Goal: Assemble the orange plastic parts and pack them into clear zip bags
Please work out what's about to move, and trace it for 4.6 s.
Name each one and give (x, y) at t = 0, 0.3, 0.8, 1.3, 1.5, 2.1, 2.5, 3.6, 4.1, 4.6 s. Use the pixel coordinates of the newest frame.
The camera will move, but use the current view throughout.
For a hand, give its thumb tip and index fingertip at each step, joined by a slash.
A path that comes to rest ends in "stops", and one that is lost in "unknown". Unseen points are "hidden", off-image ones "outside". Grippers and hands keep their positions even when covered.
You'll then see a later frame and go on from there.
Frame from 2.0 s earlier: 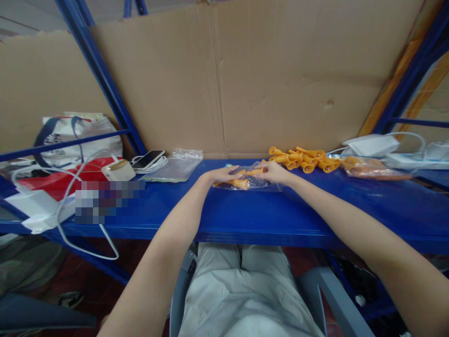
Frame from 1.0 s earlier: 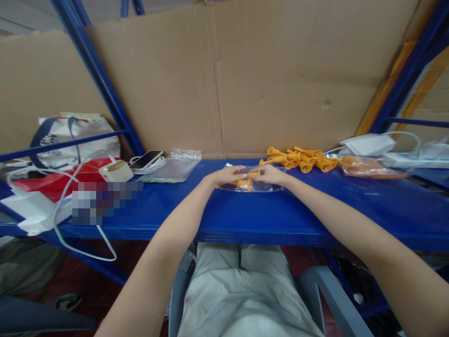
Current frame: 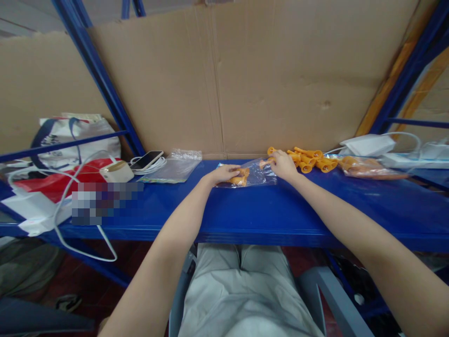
clear zip bag: (244, 175) (240, 173) (239, 173) (239, 172) (239, 173) stops
orange plastic horn: hidden (268, 163) (271, 168) (292, 142) (269, 162) (258, 168) (255, 171) (261, 171) (257, 172) (254, 172)
left hand: (241, 172)/(243, 168) (232, 170)/(235, 166) (231, 170)/(235, 166) (232, 170)/(235, 166) (232, 170)/(234, 166) (231, 170)/(234, 166) stops
right hand: (272, 160)/(266, 158) (274, 168)/(270, 159) (279, 161)/(274, 162) (279, 147)/(278, 148) (271, 152)/(274, 154) (263, 165)/(261, 165) (258, 176)/(251, 170) (263, 171)/(258, 169) (256, 172)/(252, 168) (264, 168)/(259, 165)

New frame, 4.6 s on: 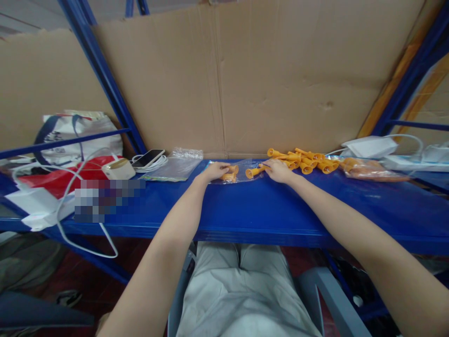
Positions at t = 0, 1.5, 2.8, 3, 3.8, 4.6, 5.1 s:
orange plastic horn: (255, 172) (255, 170) (244, 170) (244, 170) (242, 169) (243, 169) hidden
left hand: (228, 170)/(233, 166) (236, 170)/(238, 171) (236, 163)/(239, 160) (235, 165)/(238, 162) (232, 169)/(236, 165) (239, 171)/(238, 172) (236, 170)/(237, 172)
right hand: (265, 168)/(260, 165) (268, 173)/(268, 173) (255, 171)/(254, 169) (260, 172)/(257, 170) (251, 174)/(247, 175) (254, 174)/(247, 172) (259, 173)/(248, 173)

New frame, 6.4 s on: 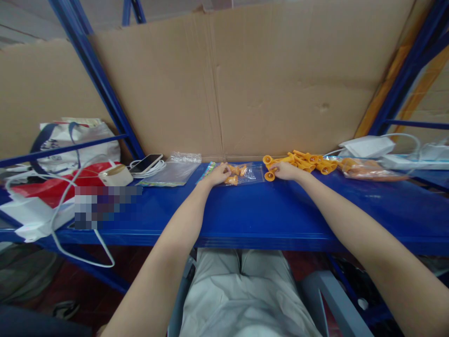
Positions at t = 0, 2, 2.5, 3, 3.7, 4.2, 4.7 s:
orange plastic horn: (271, 175) (250, 175) (242, 172) hidden hidden hidden hidden
left hand: (230, 173)/(230, 174) (233, 166)/(234, 164) (233, 165)/(233, 165) (226, 167)/(230, 162) (218, 172)/(222, 164) (217, 173)/(220, 164) unknown
right hand: (277, 173)/(268, 171) (261, 174)/(258, 173) (257, 174)/(251, 173) (255, 175)/(249, 174) (280, 168)/(273, 160) (271, 167)/(267, 167) (279, 171)/(277, 168)

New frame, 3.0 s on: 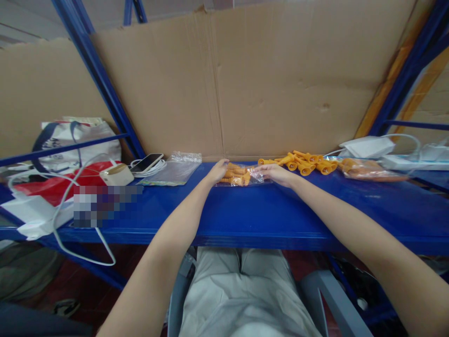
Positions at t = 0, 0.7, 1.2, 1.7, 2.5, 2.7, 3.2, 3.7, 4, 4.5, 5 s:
pair of orange plastic horns: (269, 162) (269, 165) (267, 164) (270, 165) (269, 163) (266, 165) (261, 169) (256, 170) (256, 169) (254, 171) (251, 170)
left hand: (227, 167)/(230, 162) (219, 172)/(222, 164) (217, 172)/(220, 164) unknown
right hand: (255, 174)/(249, 173) (280, 168)/(273, 160) (271, 167)/(267, 167) (279, 171)/(277, 168) (279, 168)/(278, 164) (274, 168)/(272, 167) (272, 171)/(266, 169) (268, 171)/(263, 170) (269, 170)/(264, 169) (267, 173)/(261, 172) (265, 174)/(260, 173)

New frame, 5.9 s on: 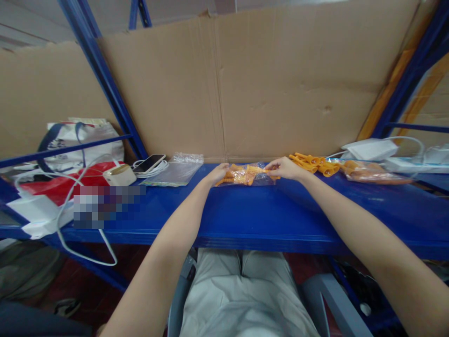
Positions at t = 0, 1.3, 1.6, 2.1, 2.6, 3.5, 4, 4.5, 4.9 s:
clear zip bag: (244, 175) (244, 178) (245, 177) (246, 177) (243, 177) (240, 176) (236, 178) (236, 183) (242, 187)
right hand: (266, 173)/(262, 172) (257, 177)/(253, 177) (266, 172)/(264, 174) (259, 176)/(260, 173) (258, 179)/(261, 175) (275, 167)/(275, 167) (257, 171)/(263, 192) (260, 173)/(259, 177) (263, 172)/(263, 175)

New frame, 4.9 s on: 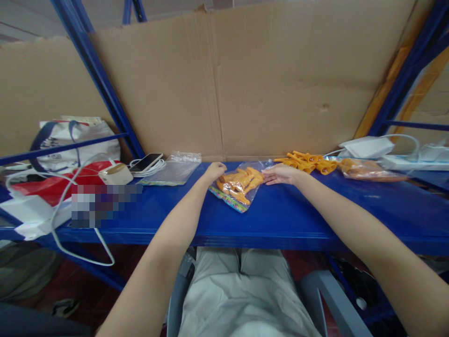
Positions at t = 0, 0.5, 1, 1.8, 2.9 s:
right hand: (260, 171)/(261, 173) (262, 170)/(262, 170) (260, 172)/(260, 171) (265, 177)/(263, 174) (252, 173)/(264, 175)

